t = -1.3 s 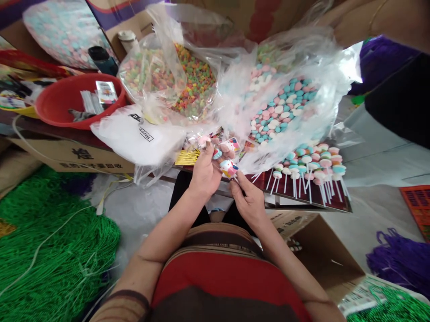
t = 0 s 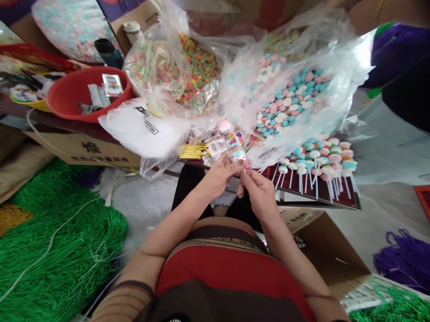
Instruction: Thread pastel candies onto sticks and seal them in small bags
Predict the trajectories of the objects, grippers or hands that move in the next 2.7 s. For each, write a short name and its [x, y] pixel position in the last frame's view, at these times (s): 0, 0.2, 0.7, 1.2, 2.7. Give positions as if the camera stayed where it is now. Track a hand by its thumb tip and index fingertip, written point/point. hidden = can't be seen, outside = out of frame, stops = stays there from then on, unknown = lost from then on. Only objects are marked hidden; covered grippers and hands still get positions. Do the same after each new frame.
candy skewer in printed wrapper: [234, 147] [236, 145] [235, 143] [235, 144] [258, 161]
left hand: [248, 160]/[244, 155] [245, 160]/[241, 165] [242, 160]/[238, 169] [248, 157]/[236, 167] [243, 173]/[242, 176]
right hand: [240, 171]/[234, 176] [241, 172]/[234, 175] [240, 172]/[235, 182] [235, 177]/[230, 186] [250, 157]/[254, 156]

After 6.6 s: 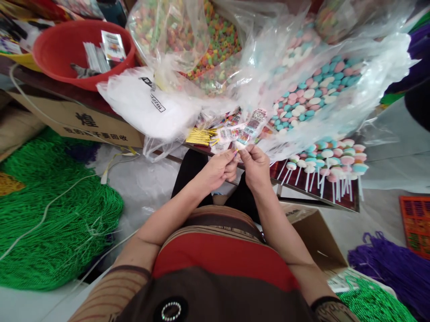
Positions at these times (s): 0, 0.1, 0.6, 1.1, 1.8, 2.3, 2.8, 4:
candy skewer in printed wrapper: [249, 131] [253, 133] [253, 133] [228, 173] [241, 144] [296, 219] hidden hidden
small clear printed bag: hidden hidden hidden hidden hidden hidden [243, 129] [262, 160]
gold twist tie: [236, 150] [236, 149] [236, 147] [235, 153] [234, 163] hidden hidden hidden
left hand: [239, 144]/[234, 162] [240, 143]/[233, 160] [235, 146]/[231, 156] [237, 146]/[253, 155] [235, 142]/[230, 171] [264, 205]/[274, 211] [233, 131]/[234, 130] [260, 159]/[254, 156]
right hand: [238, 148]/[240, 157] [239, 147]/[241, 156] [237, 145]/[241, 153] [240, 142]/[244, 149] [240, 161]/[240, 166] [308, 204]/[296, 204] unknown

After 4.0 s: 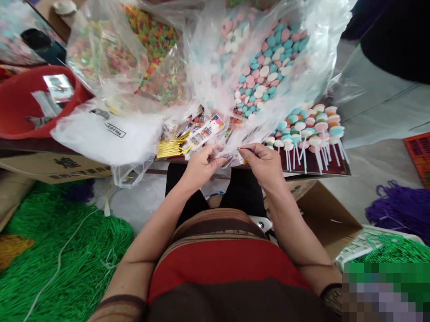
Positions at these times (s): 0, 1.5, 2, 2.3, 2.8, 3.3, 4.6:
small clear printed bag: [232, 157] [239, 163] [226, 150] [222, 151] [223, 156] [225, 164] [235, 177]
pastel candy skewer: hidden hidden hidden [335, 117] [283, 154] [267, 167] [260, 177]
left hand: [228, 157]/[224, 154] [235, 159]/[228, 165] [221, 152]/[219, 156] [218, 150]/[214, 151] [213, 155]/[212, 158] [215, 159]/[216, 162] [232, 169]/[231, 172]
right hand: [238, 148]/[237, 151] [247, 152]/[238, 148] [319, 131]/[320, 134] [346, 134]/[331, 141] [303, 170]/[301, 164] [296, 172]/[292, 172] [287, 175]/[289, 180]

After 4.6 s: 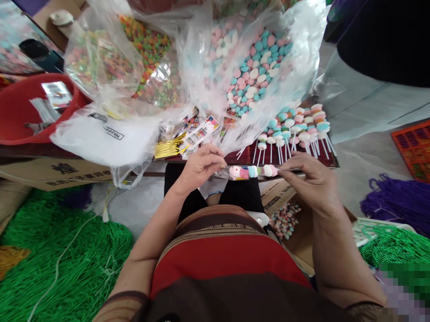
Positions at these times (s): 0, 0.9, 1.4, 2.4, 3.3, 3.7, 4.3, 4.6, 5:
small clear printed bag: [230, 172] [213, 145] [209, 139] [235, 132] [216, 147] [221, 137] [246, 147] [238, 149] [225, 140]
pastel candy skewer: [253, 172] [233, 160] [218, 148] [235, 135] [216, 147] [221, 139] [245, 148] [237, 150] [224, 141]
left hand: [226, 164]/[226, 168] [218, 151]/[223, 149] [228, 156]/[225, 156] [231, 156]/[231, 164] [215, 148]/[225, 155] [228, 155]/[228, 164] [236, 167]/[232, 173] [226, 166]/[225, 178] [208, 155]/[210, 160]
right hand: [278, 168]/[280, 173] [248, 172]/[242, 174] [237, 174]/[228, 173] [230, 170]/[229, 178] [227, 177]/[220, 163] [223, 177]/[222, 178] [228, 159]/[232, 152] [220, 166]/[222, 154] [206, 140]/[212, 143]

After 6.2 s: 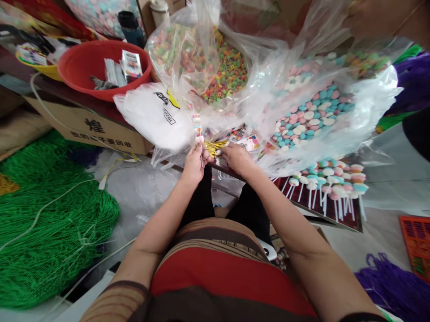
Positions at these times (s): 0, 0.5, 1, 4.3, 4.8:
small clear printed bag: [198, 131] [198, 129] [217, 128] [282, 163] [274, 161]
pastel candy skewer: [198, 132] [198, 131] [217, 130] [281, 164] [273, 162]
gold twist tie: hidden [221, 154] [231, 146] hidden [262, 179]
left hand: [200, 139]/[203, 148] [202, 138]/[203, 149] [222, 140]/[219, 153] [266, 179]/[255, 191] [261, 173]/[255, 185]
right hand: [224, 153]/[222, 154] [229, 152]/[226, 153] [235, 143]/[238, 143] [265, 184]/[256, 175] [269, 185]/[262, 182]

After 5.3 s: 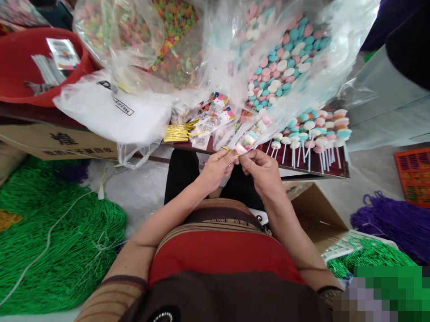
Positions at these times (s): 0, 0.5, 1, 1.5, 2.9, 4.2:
small clear printed bag: [253, 135] [273, 150] [252, 128] [229, 169] [228, 199] hidden
pastel candy skewer: [252, 137] [271, 151] [250, 130] [229, 169] [229, 199] hidden
left hand: [241, 149]/[234, 163] [250, 163]/[233, 179] [236, 144]/[230, 162] [207, 128]/[236, 160] [237, 197]/[253, 191] [216, 110]/[210, 109]
right hand: [238, 155]/[241, 162] [244, 169]/[235, 162] [236, 150]/[238, 158] [234, 153]/[233, 159] [258, 184]/[253, 187] [258, 186]/[249, 184]

